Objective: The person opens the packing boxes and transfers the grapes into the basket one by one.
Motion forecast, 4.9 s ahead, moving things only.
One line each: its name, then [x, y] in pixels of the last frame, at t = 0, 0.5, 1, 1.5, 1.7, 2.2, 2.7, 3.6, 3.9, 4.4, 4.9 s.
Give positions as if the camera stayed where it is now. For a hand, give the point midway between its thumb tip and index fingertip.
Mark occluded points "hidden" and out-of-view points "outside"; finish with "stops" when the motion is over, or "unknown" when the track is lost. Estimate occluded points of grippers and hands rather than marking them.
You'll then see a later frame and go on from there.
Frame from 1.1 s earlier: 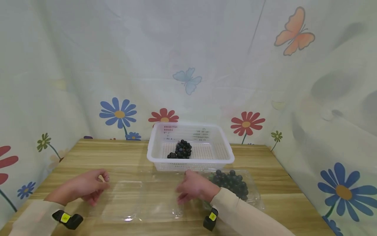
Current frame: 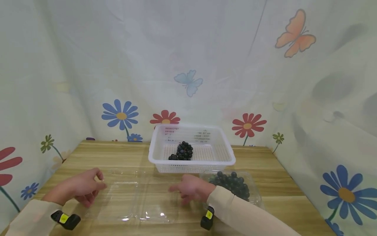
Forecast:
left hand: [103, 181] [119, 168] [157, 171] [182, 185] [189, 190] [197, 193] [199, 192] stops
right hand: [172, 184] [180, 170] [200, 167] [209, 179] [213, 189] [219, 201] [222, 200] [217, 199] [211, 199] [208, 199] [208, 200]

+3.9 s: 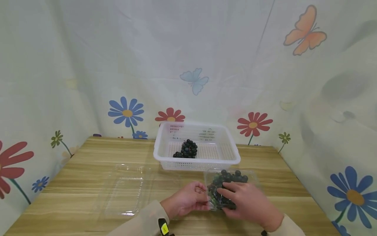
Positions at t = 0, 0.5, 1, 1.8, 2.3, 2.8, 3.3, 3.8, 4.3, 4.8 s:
right hand: [215, 197] [212, 198] [212, 198] [213, 196] [213, 193] [226, 195] [245, 196] [248, 196] [250, 195] [251, 191]

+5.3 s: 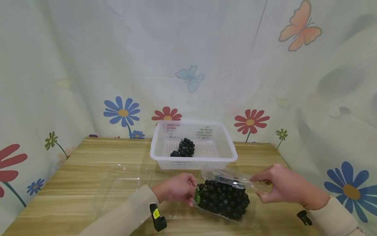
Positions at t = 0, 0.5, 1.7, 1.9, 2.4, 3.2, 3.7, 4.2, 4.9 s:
clear plastic clamshell box: [226, 194] [226, 195] [237, 194] [237, 194] [236, 195] [235, 196] [233, 196] stops
large bunch of dark grapes: [223, 198] [217, 203] [211, 202] [212, 202] [212, 202] [209, 198] stops
left hand: [192, 189] [188, 184] [190, 171] [186, 172] [188, 198] [186, 189] [187, 185] stops
right hand: [248, 187] [249, 185] [269, 186] [270, 186] [270, 184] [269, 198] [263, 207] [260, 208] [254, 192]

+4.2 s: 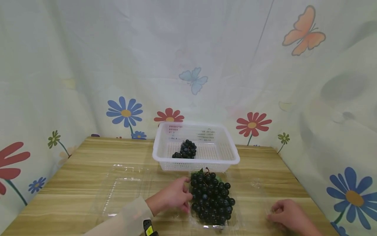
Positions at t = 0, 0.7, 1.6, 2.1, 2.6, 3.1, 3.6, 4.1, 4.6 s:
right hand: [262, 212] [255, 195] [216, 181] [212, 178] [211, 182] [200, 182] stops

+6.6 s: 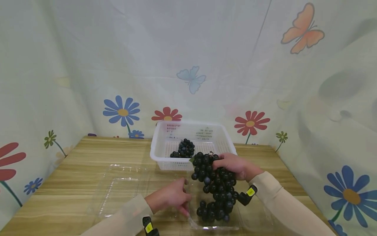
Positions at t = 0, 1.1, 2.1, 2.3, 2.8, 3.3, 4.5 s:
large bunch of dark grapes: [216, 186] [219, 139] [212, 133] [212, 134] [211, 136] [211, 141] [207, 146]
right hand: [207, 165] [214, 126] [210, 122] [209, 123] [209, 126] [207, 131] [202, 134]

